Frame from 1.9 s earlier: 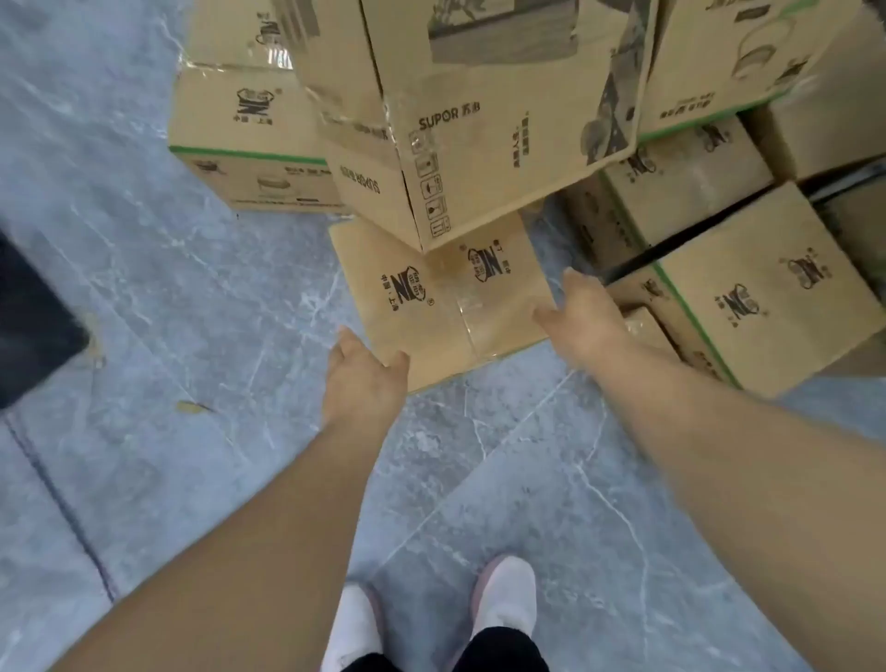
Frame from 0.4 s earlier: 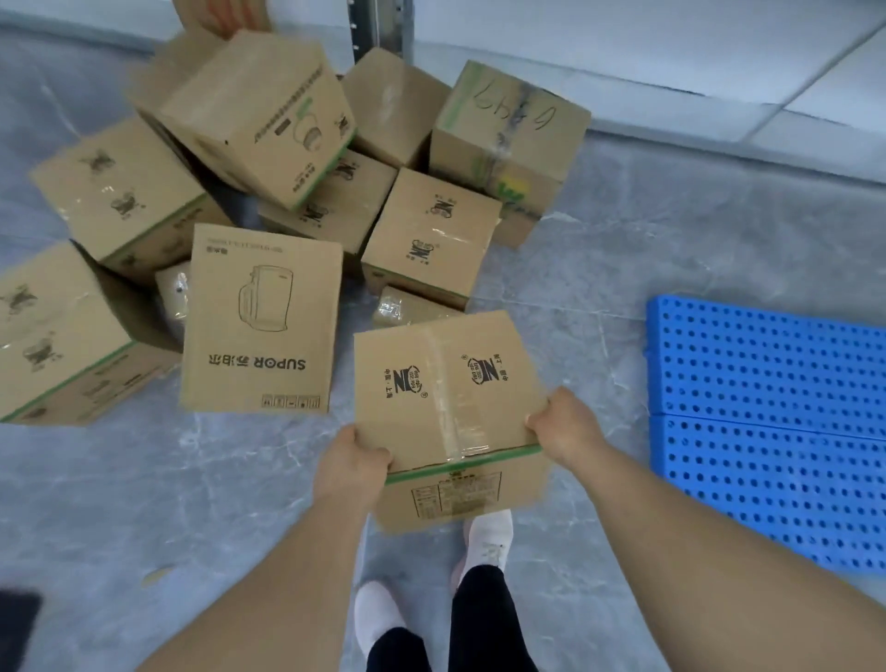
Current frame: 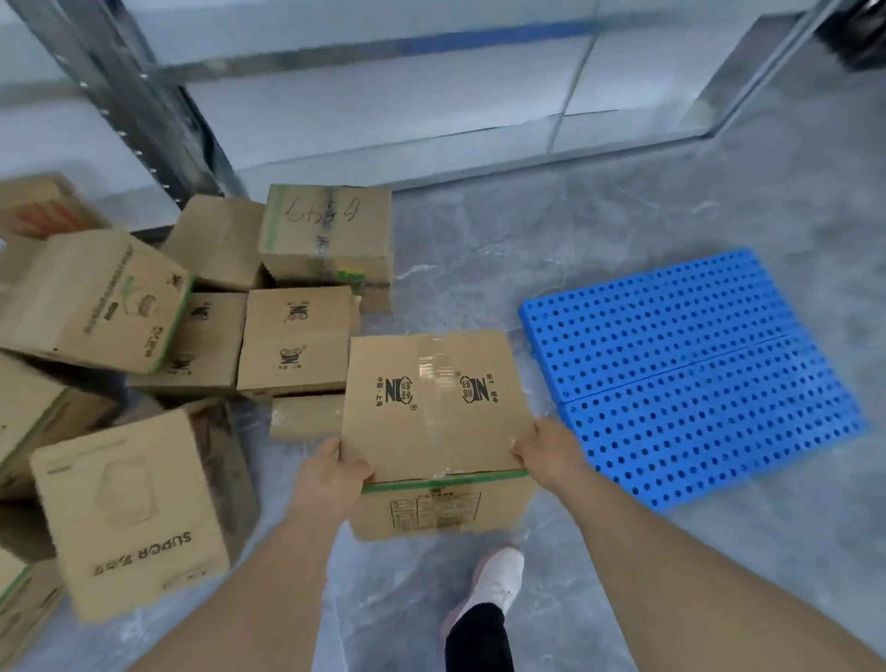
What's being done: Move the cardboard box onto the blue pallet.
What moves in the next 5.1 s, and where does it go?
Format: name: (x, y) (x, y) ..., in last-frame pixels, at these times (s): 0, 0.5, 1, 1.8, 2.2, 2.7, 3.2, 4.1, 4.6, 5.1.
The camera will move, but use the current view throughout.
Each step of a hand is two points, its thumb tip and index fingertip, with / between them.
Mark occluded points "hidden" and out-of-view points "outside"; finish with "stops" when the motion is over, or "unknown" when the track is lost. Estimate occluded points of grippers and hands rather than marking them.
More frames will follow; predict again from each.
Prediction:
cardboard box with green stripe: (436, 423) (640, 313) (698, 280) (627, 319) (620, 321) (619, 323) (611, 318) stops
left hand: (366, 463)/(356, 446) (570, 314)/(556, 305) (614, 258)/(611, 237) (571, 287)/(582, 273) (568, 290)/(580, 276) (565, 292)/(577, 278) (590, 277)/(582, 261) (422, 191)/(396, 203) (200, 260)/(143, 263) outside
right hand: (523, 446)/(522, 447) (708, 378)/(718, 382) (734, 346)/(741, 355) (629, 362)/(631, 369) (623, 361)/(626, 368) (618, 366)/(621, 371) (622, 342)/(637, 350) (521, 159)/(531, 199) (317, 201)/(345, 215) (10, 280)/(83, 283)

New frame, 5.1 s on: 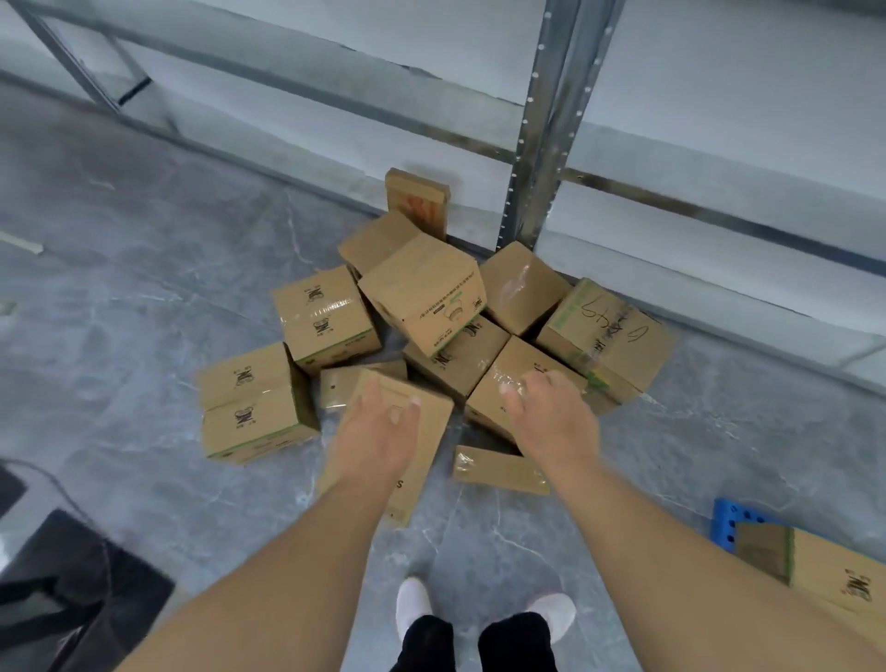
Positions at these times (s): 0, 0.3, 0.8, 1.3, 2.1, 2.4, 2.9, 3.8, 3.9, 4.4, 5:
cardboard box with green stripe: (253, 402) (253, 402) (253, 402) (253, 402) (247, 396) (239, 397) (194, 358) (420, 435) (477, 474) outside outside
left hand: (408, 393)/(367, 366) (320, 401)/(284, 387) (180, 428)/(150, 419) (126, 429)/(102, 422) (219, 432)/(206, 434) (209, 440)/(202, 437) (143, 405)/(139, 394) (314, 449)/(323, 410) (364, 476)/(374, 431) outside outside
right hand: (508, 378)/(521, 382) (399, 370)/(418, 367) (256, 385)/(285, 377) (202, 405)/(230, 397) (280, 408)/(294, 407) (280, 411)/(288, 408) (240, 390)/(251, 381) (443, 581)/(479, 546) (499, 640)/(535, 602) outside outside

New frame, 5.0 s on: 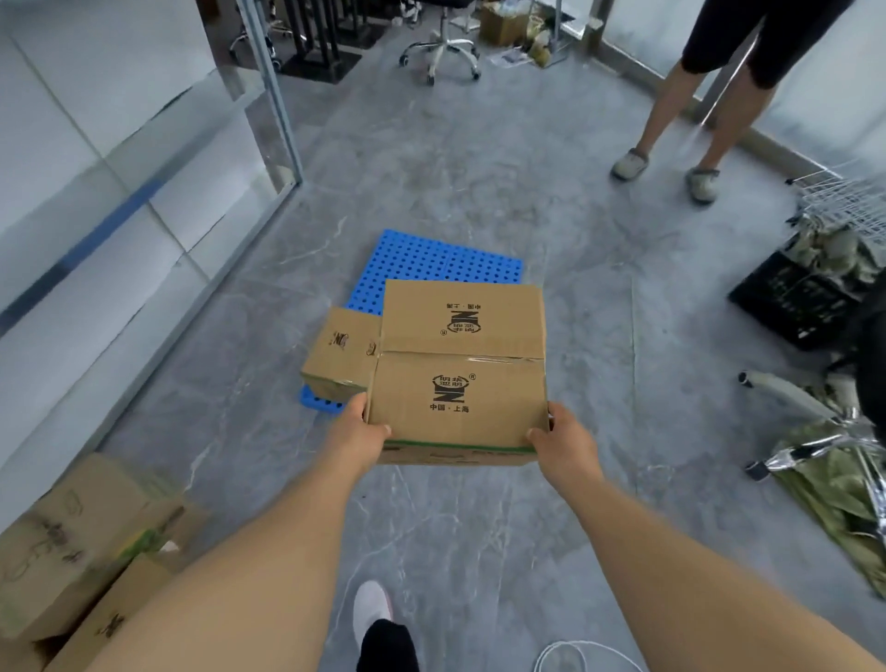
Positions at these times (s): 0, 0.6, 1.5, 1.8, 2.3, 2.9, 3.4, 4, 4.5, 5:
cardboard box with green stripe: (458, 367) (474, 347) (434, 374) (430, 374) (427, 376) (405, 353) stops
left hand: (385, 426)/(371, 394) (413, 393)/(406, 368) (402, 386)/(397, 367) (397, 384)/(392, 368) (397, 385)/(392, 361) (396, 383)/(383, 374) (336, 380)/(316, 375) (198, 482)/(157, 502) outside unknown
right hand: (535, 429)/(535, 410) (520, 421)/(525, 409) (472, 403)/(475, 395) (468, 400)/(471, 391) (467, 399)/(469, 393) (441, 389)/(449, 385) (376, 369)/(389, 368) (254, 411)/(277, 404) outside outside

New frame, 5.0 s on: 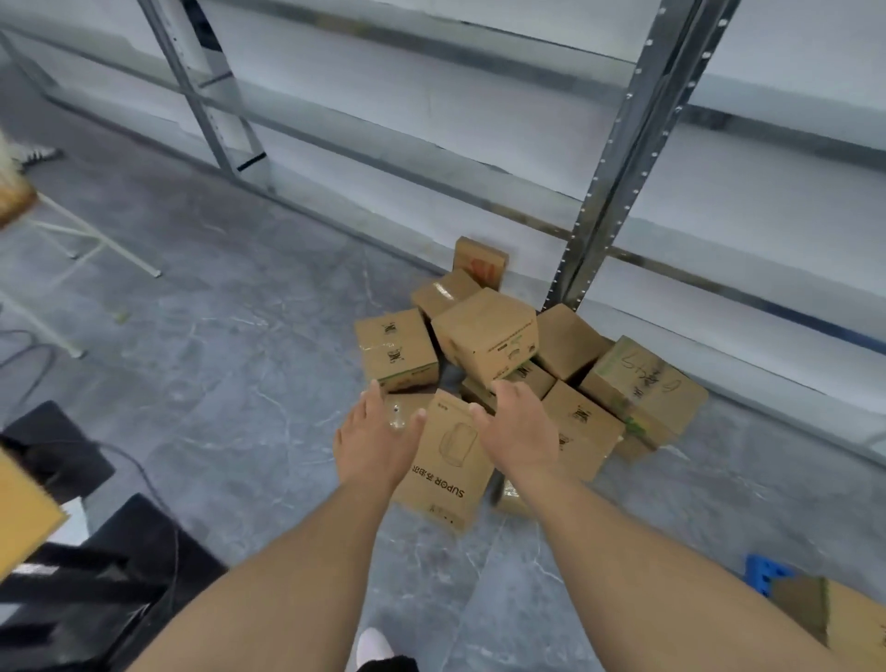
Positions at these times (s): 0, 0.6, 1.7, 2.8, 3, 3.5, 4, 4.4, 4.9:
cardboard box with green stripe: (396, 349) (396, 349) (396, 349) (363, 310) (373, 296) (453, 290) (631, 381) outside outside
left hand: (418, 406)/(367, 377) (349, 358)/(312, 344) (375, 346)/(355, 342) (344, 330)/(331, 329) (346, 323)/(331, 319) (395, 316)/(393, 299) (533, 372)/(536, 347) (722, 552)/(737, 526) outside
right hand: (477, 397)/(490, 382) (401, 346)/(422, 334) (412, 344)/(429, 340) (400, 322)/(410, 320) (412, 313)/(422, 312) (487, 330)/(501, 331) (638, 474)/(670, 483) outside outside

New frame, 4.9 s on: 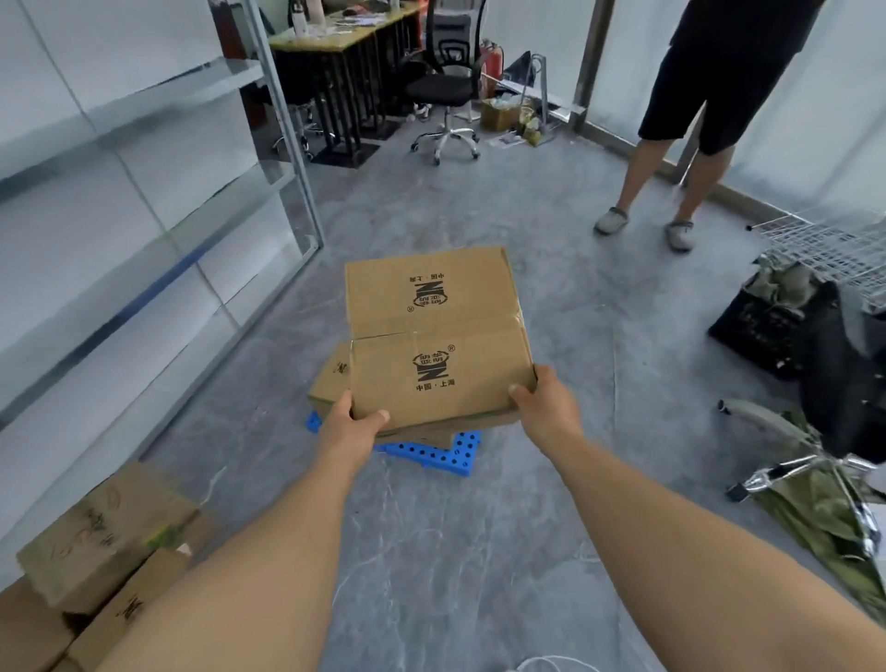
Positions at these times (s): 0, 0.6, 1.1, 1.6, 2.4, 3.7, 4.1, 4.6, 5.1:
cardboard box with green stripe: (438, 339) (517, 253) (546, 216) (530, 202) (476, 219) (472, 318) stops
left hand: (384, 409)/(365, 393) (468, 302)/(451, 295) (513, 268)/(497, 265) (513, 255)/(495, 257) (478, 268)/(459, 276) (463, 355)/(450, 361) (463, 358)/(453, 364) (463, 362)/(448, 363) (463, 360)/(447, 359)
right hand: (517, 385)/(527, 373) (571, 296)/(578, 293) (591, 248)/(591, 245) (563, 225)/(558, 219) (493, 232)/(485, 230) (474, 314)/(468, 313) stops

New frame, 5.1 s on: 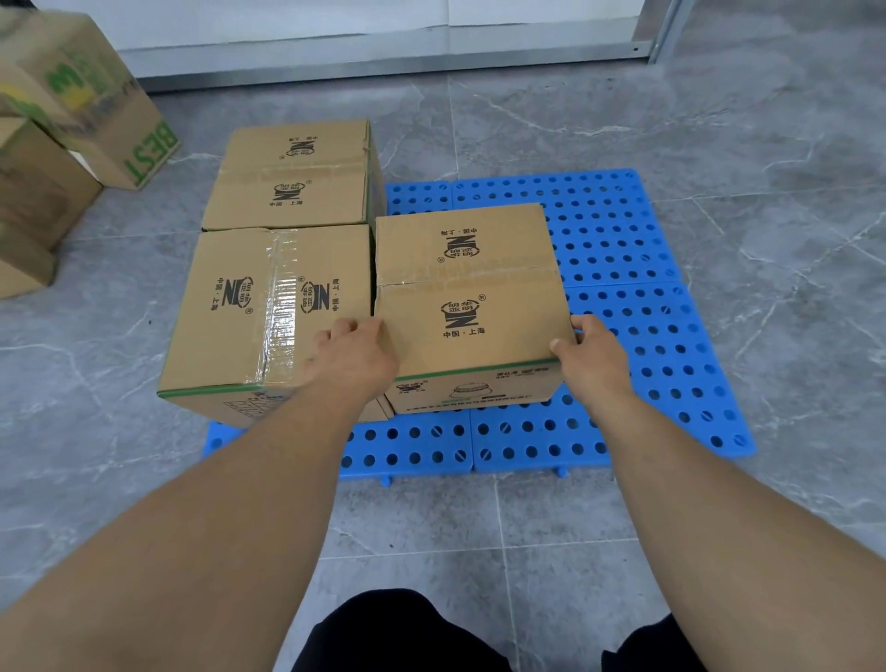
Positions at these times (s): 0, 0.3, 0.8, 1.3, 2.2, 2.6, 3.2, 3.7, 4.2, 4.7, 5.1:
cardboard box with green stripe: (471, 302) (469, 300) outside outside hidden hidden hidden hidden hidden hidden hidden
cardboard box with green stripe: (39, 177) (39, 177) (39, 177) (39, 177) (39, 177) (39, 177) (39, 177) (39, 177) (39, 177) (21, 195) (38, 206)
left hand: (380, 350)/(374, 310) (379, 344)/(374, 313) (329, 317)/(280, 301) unknown
right hand: (559, 336)/(570, 316) (555, 336)/(564, 319) (485, 275)/(506, 260) unknown

